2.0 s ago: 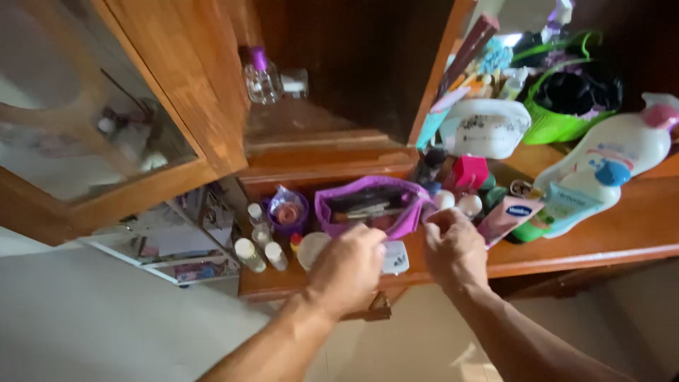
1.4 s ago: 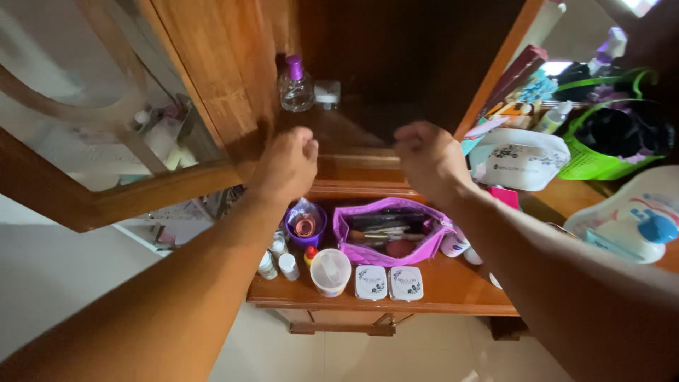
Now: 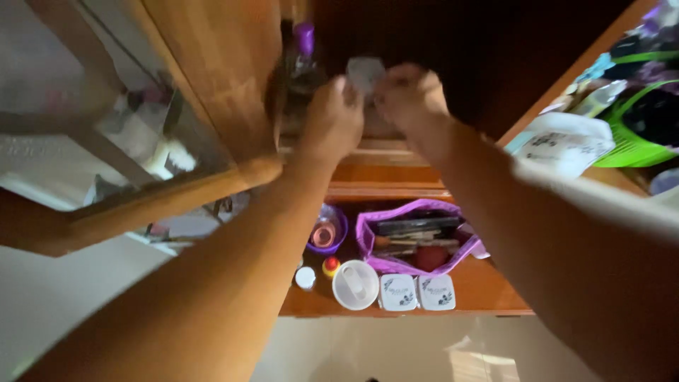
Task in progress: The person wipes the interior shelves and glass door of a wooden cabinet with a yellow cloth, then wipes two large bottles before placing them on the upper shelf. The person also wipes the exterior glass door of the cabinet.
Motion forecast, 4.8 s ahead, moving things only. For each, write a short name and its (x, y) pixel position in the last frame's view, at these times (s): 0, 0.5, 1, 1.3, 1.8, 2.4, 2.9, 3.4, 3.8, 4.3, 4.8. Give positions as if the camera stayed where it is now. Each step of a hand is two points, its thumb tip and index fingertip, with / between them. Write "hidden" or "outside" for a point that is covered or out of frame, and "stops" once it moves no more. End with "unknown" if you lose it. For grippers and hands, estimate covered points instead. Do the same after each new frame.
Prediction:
small white square cream jar: (365, 75) (477, 184) (522, 279) (498, 281) (488, 276) (474, 278) stops
clear perfume bottle with purple cap: (303, 64) (303, 64) (303, 64) (303, 64) (303, 64) (303, 64) (303, 64) (308, 56) (315, 60) (341, 77) (491, 187)
left hand: (360, 89)/(349, 84) (475, 222)/(459, 189) (531, 310)/(516, 295) (510, 303)/(478, 297) (516, 307)/(489, 314) (456, 203)/(446, 200) (303, 53)/(294, 67) (285, 25)/(293, 38) (291, 35)/(291, 57) (327, 61)/(325, 71) (535, 220)/(491, 178)
right hand: (377, 84)/(377, 80) (498, 197)/(497, 190) (535, 295)/(537, 285) (516, 300)/(522, 293) (505, 289)/(513, 285) (518, 213)/(512, 202) (345, 97)/(358, 76) (317, 76)/(329, 51) (304, 72)/(323, 37) (334, 80)/(349, 65) (528, 219)/(544, 173)

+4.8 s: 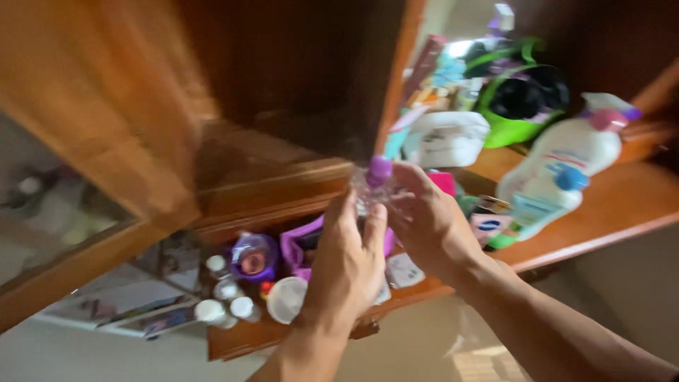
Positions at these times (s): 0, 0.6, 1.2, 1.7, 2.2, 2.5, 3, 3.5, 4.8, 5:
clear perfume bottle with purple cap: (377, 191) (452, 264) (443, 265) (436, 270) (436, 270) (436, 270) hidden hidden hidden hidden
left hand: (380, 208)/(351, 184) (470, 273)/(446, 264) (462, 274)/(437, 271) (426, 244)/(414, 229) outside/(178, 32) outside outside outside (47, 59)/outside (47, 68)/outside
right hand: (382, 209)/(388, 171) (466, 284)/(476, 253) (463, 284)/(461, 254) (460, 242)/(466, 217) outside outside (103, 25)/outside outside outside outside

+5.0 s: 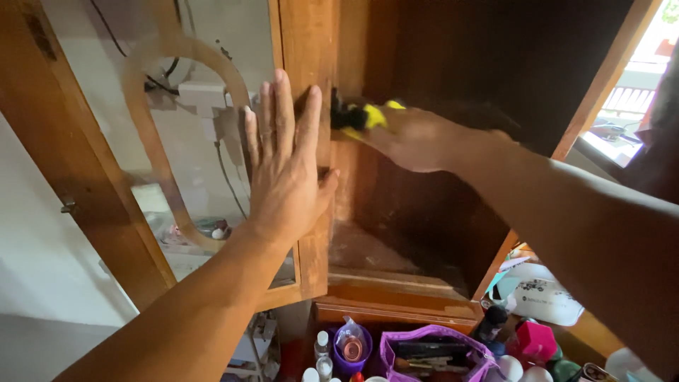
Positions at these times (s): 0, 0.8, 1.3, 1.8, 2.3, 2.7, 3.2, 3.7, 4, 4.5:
yellow cloth with dark backing: (366, 117) (374, 101) (399, 103) (434, 121) (428, 125) (417, 115) (435, 120) (425, 118) (454, 105) (458, 112)
left hand: (339, 172)/(308, 88) (343, 160)/(313, 84) (341, 161)/(318, 81) (341, 164)/(318, 79) (348, 160)/(324, 81) (405, 107)/(394, 111) (403, 130)/(382, 110) (407, 141)/(382, 112) (409, 144)/(382, 111) (408, 150)/(382, 117)
right hand: (367, 134)/(372, 121) (369, 116)/(377, 114) (391, 125)/(386, 121) (407, 135)/(410, 128) (417, 139)/(412, 141) (407, 123)/(417, 137) (427, 130)/(430, 133) (417, 142)/(423, 149) (460, 138)/(440, 120) (468, 148)/(448, 127)

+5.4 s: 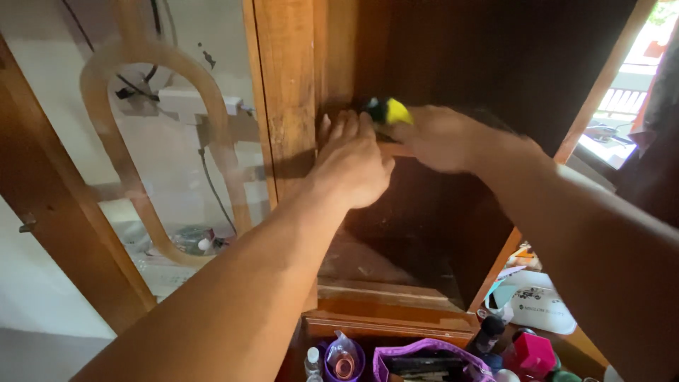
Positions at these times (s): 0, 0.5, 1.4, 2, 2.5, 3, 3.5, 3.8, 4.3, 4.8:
yellow cloth with dark backing: (390, 114) (409, 131) (404, 143) (453, 138) (495, 140) (442, 146) (344, 63) (350, 114) (368, 116) (401, 153)
left hand: (387, 155)/(362, 114) (380, 178)/(360, 119) (324, 177)/(330, 157) (364, 177)/(368, 157) (400, 173)/(400, 151) (371, 163)/(371, 142) (297, 115)/(285, 83) (292, 128)/(287, 100) (323, 128)/(320, 110) (375, 140)/(365, 116)
right hand: (396, 126)/(406, 137) (397, 153)/(401, 111) (392, 202)/(366, 131) (441, 191)/(426, 121) (476, 188)/(481, 120) (422, 205)/(422, 136) (340, 56)/(326, 77) (372, 136)/(363, 147) (338, 139)/(353, 136) (352, 142)/(370, 138)

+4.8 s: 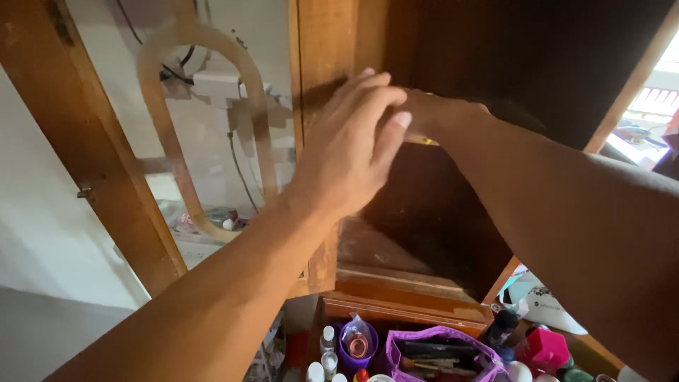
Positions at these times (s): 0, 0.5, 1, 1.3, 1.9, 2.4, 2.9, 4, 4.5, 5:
yellow cloth with dark backing: (426, 139) (436, 127) (445, 115) (450, 108) (458, 91) (466, 96) (461, 97) (440, 127) (511, 137) (514, 135)
left hand: (406, 120)/(398, 98) (425, 107)/(391, 83) (437, 106)/(397, 79) (437, 100)/(391, 85) (431, 110)/(387, 115) (431, 107)/(390, 130) (433, 104)/(390, 117) (444, 95)/(406, 80) (460, 113)/(420, 90) (464, 123)/(425, 97)
right hand: (380, 127)/(397, 124) (395, 130)/(404, 140) (421, 107)/(413, 105) (430, 126)/(442, 131) (458, 116)/(447, 110) (462, 109)/(472, 121) (455, 127)/(456, 122) (433, 179)/(411, 117) (491, 182)/(500, 119) (482, 185)/(505, 116)

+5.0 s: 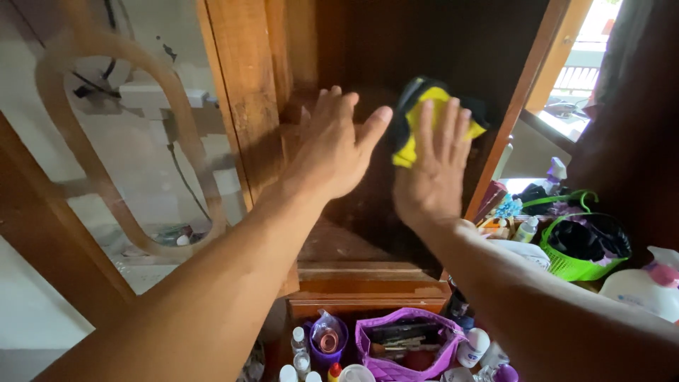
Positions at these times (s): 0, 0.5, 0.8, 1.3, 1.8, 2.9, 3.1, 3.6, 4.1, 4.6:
yellow cloth with dark backing: (435, 120) (446, 120) (390, 130) (375, 131) (367, 118) (440, 121) (418, 119) (501, 39) (455, 125) (434, 124)
left hand: (384, 113)/(352, 94) (383, 120)/(346, 95) (383, 117)/(342, 90) (378, 117)/(338, 89) (371, 114)/(329, 86) (397, 122)/(357, 92) (416, 117)/(375, 89) (421, 114)/(383, 89) (413, 116)/(374, 91) (377, 130)/(341, 104)
right hand: (417, 170)/(423, 104) (424, 160)/(436, 100) (396, 184)/(372, 121) (379, 186)/(357, 126) (351, 183)/(337, 121) (429, 153)/(424, 102) (429, 146)/(400, 113) (510, 58)/(507, 29) (431, 149)/(433, 90) (405, 153)/(392, 103)

